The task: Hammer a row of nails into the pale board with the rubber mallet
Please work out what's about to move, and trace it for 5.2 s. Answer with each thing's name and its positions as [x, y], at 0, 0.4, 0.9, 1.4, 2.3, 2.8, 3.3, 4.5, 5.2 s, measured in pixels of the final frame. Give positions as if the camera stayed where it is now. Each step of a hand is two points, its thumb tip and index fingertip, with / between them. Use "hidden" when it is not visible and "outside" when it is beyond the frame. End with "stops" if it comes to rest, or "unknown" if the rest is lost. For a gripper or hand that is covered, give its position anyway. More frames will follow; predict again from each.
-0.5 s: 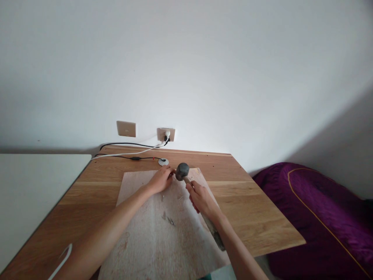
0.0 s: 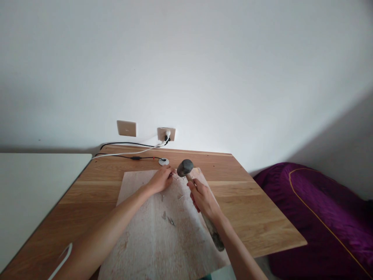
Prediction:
rubber mallet with wooden handle: [193, 187] [192, 187] [196, 188] [192, 188] [198, 196] [207, 203] stops
left hand: [169, 176]/[175, 176] [169, 176]/[175, 177] [175, 180]/[178, 180] [175, 180]/[176, 179] [169, 176]/[174, 176] [182, 189]/[184, 190] [179, 193]/[182, 198] [168, 176]/[171, 180] [168, 178]/[170, 181]
right hand: [189, 183]/[189, 191] [188, 184]/[188, 192] [191, 181]/[190, 189] [188, 184]/[189, 191] [194, 192]/[194, 200] [202, 198]/[201, 207] stops

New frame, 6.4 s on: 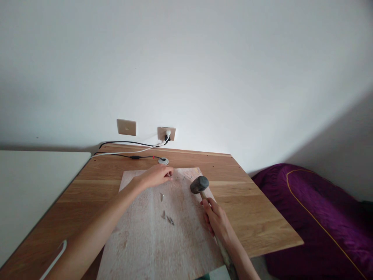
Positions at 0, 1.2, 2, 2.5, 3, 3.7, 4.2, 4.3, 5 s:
rubber mallet with wooden handle: [207, 203] [207, 203] [206, 203] [207, 203] [205, 204] [183, 189] stops
right hand: [202, 198]/[200, 206] [202, 198]/[200, 206] [202, 198]/[200, 206] [202, 198]/[201, 207] [200, 199]/[200, 208] [179, 185]/[179, 193] stops

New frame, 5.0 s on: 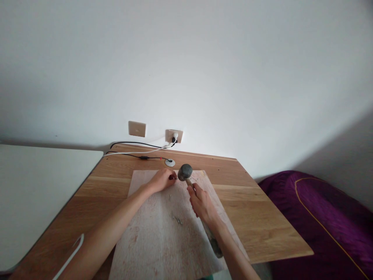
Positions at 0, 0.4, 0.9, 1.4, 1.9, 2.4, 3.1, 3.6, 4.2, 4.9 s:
rubber mallet with wooden handle: [192, 191] [192, 189] [193, 191] [192, 189] [192, 189] [192, 189] [192, 189] [191, 189] [196, 196] [198, 204]
left hand: [174, 180]/[175, 182] [175, 181]/[175, 182] [176, 181]/[176, 181] [174, 180]/[176, 181] [178, 180]/[175, 181] [177, 182]/[176, 181] [178, 180]/[176, 182] [177, 183]/[177, 177] [179, 182]/[175, 177] [169, 202]/[170, 197]
right hand: [189, 187]/[189, 194] [189, 186]/[189, 194] [189, 188]/[189, 194] [189, 187]/[190, 194] [189, 185]/[190, 193] [188, 185]/[188, 192] [188, 184]/[189, 193] [187, 185]/[187, 192] [191, 190]/[191, 199] [194, 198]/[193, 207]

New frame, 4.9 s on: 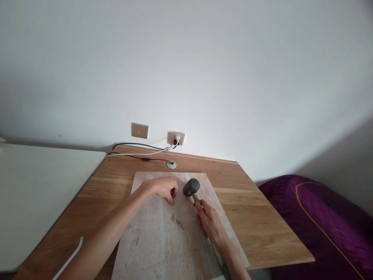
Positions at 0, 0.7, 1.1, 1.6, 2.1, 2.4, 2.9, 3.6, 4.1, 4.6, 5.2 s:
rubber mallet with wooden handle: [199, 206] [200, 205] [199, 206] [200, 206] [200, 206] [198, 196] [185, 192] [185, 192] [184, 193] [187, 189] [194, 186]
small metal nail: hidden [174, 174] [175, 177] [174, 181] [173, 180] [171, 180] [170, 180] hidden hidden [170, 180] [170, 180]
left hand: [170, 204]/[172, 199] [171, 179]/[172, 179] [171, 183]/[173, 182] [173, 183]/[173, 184] [172, 185]/[174, 178] [170, 183]/[174, 177] [168, 183]/[175, 176] [168, 183]/[174, 176] [166, 184]/[173, 178] [167, 184]/[174, 177] [169, 183]/[174, 174]
right hand: [196, 201]/[194, 210] [196, 201]/[195, 212] [196, 201]/[195, 210] [197, 203]/[196, 211] [195, 201]/[195, 210] [192, 191]/[192, 198] [181, 188]/[181, 196] [182, 189]/[182, 196] [181, 190]/[181, 196] [183, 184]/[181, 190] [189, 180]/[186, 185]

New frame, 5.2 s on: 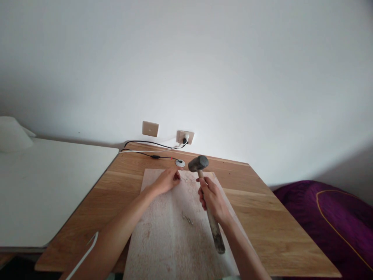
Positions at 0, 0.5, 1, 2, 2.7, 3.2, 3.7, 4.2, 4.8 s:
rubber mallet with wooden handle: [204, 184] [195, 189] [195, 188] [217, 208] [227, 217] [227, 217] [213, 202] [197, 195] [196, 196]
left hand: [179, 181]/[183, 172] [177, 183]/[185, 170] [178, 180]/[183, 177] [182, 217]/[192, 218] [179, 178]/[182, 177] [181, 184]/[182, 184] [179, 184]/[184, 179] [178, 184]/[184, 170] [176, 184]/[184, 171]
right hand: [199, 178]/[196, 183] [189, 184]/[191, 192] [190, 182]/[189, 190] [214, 205]/[213, 213] [224, 212]/[220, 219] [224, 213]/[218, 219] [207, 197]/[204, 204] [192, 190]/[194, 199] [191, 193]/[195, 202]

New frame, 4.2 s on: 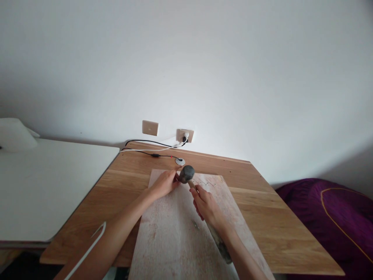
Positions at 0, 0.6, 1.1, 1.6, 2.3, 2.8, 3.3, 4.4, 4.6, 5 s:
rubber mallet with wooden handle: [196, 193] [195, 194] [195, 194] [198, 191] [197, 192] [196, 194] [196, 195] [218, 213] stops
small metal nail: hidden hidden hidden hidden hidden hidden hidden hidden [204, 229] [179, 173]
left hand: [177, 182]/[183, 168] [176, 182]/[183, 169] [175, 182]/[183, 169] [177, 182]/[184, 171] [176, 182]/[183, 171] [176, 182]/[183, 172] [175, 182]/[183, 171] [198, 227]/[200, 229] [198, 228]/[201, 230] [177, 177]/[182, 177]
right hand: [190, 188]/[193, 196] [190, 190]/[193, 200] [190, 191]/[193, 201] [194, 187]/[195, 196] [192, 189]/[194, 198] [192, 191]/[193, 199] [191, 190]/[192, 199] [212, 213]/[216, 223] [213, 214]/[215, 222] [213, 214]/[218, 224]

